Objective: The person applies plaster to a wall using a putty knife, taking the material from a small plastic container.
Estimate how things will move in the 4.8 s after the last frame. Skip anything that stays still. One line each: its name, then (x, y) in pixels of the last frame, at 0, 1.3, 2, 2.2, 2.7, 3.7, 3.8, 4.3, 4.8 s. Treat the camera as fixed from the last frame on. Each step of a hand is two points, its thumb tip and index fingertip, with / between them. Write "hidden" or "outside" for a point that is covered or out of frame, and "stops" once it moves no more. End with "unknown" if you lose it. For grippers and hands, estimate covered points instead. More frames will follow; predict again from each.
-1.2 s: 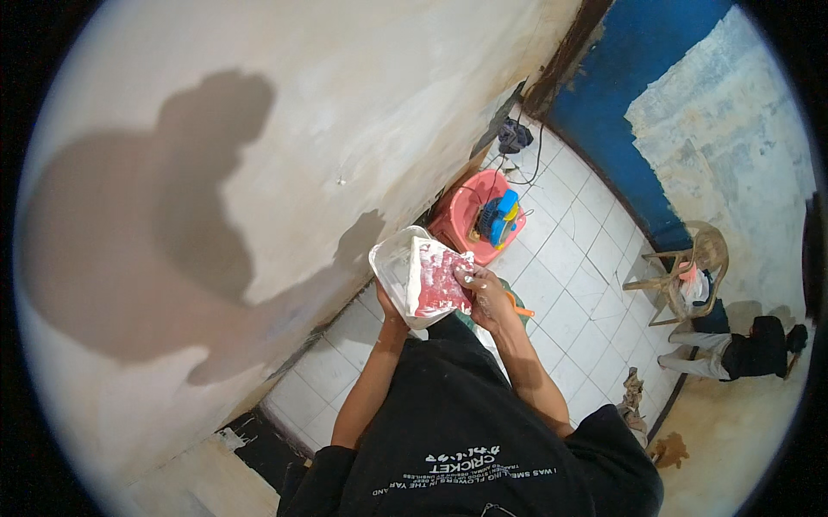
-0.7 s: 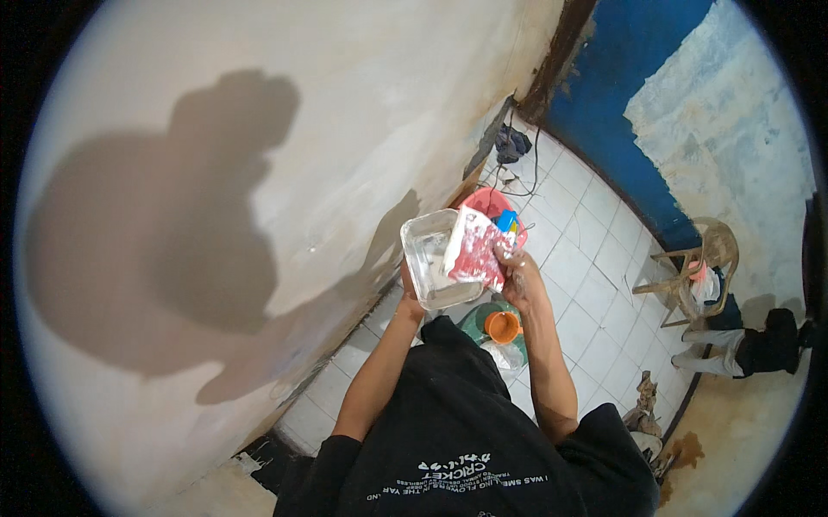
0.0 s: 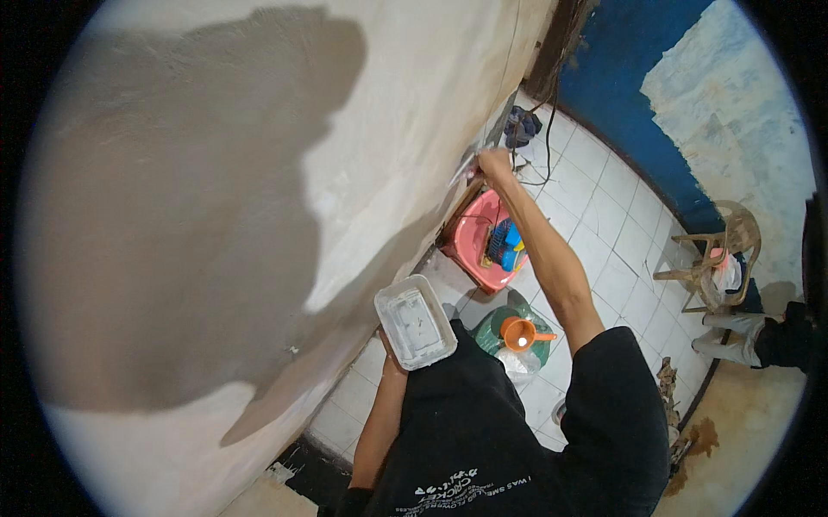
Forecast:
red putty knife: (471, 168) (491, 145) (498, 140) (496, 165) (471, 187) (462, 172) (447, 200) (465, 173) (500, 117)
right hand: (476, 155)/(473, 158) (505, 141)/(502, 149) (513, 138)/(513, 147) (498, 162)/(496, 170) (479, 195)/(473, 195) (459, 181)/(457, 174) (448, 212)/(444, 201) (465, 182)/(461, 186) (494, 139)/(492, 135)

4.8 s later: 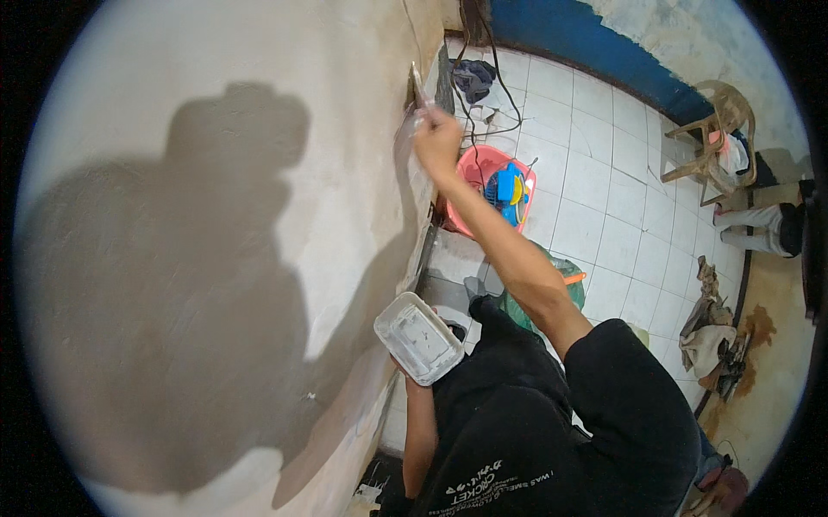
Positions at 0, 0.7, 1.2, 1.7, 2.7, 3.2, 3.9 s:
translucent plastic container: (419, 339) (424, 336) (420, 339) (420, 345) (421, 355) (417, 359) (418, 365)
red putty knife: (420, 94) (401, 128) (414, 126) (442, 169) (425, 220) (426, 213) (440, 204)
left hand: (392, 336)/(416, 311) (394, 338)/(422, 310) (390, 340)/(420, 312) (393, 347)/(421, 319) (401, 347)/(428, 329) (401, 352)/(427, 335) (397, 360)/(428, 339)
right hand: (424, 120)/(421, 117) (403, 153)/(398, 137) (413, 149)/(413, 143) (446, 174)/(440, 177) (430, 238)/(425, 232) (430, 232)/(424, 217) (441, 218)/(438, 201)

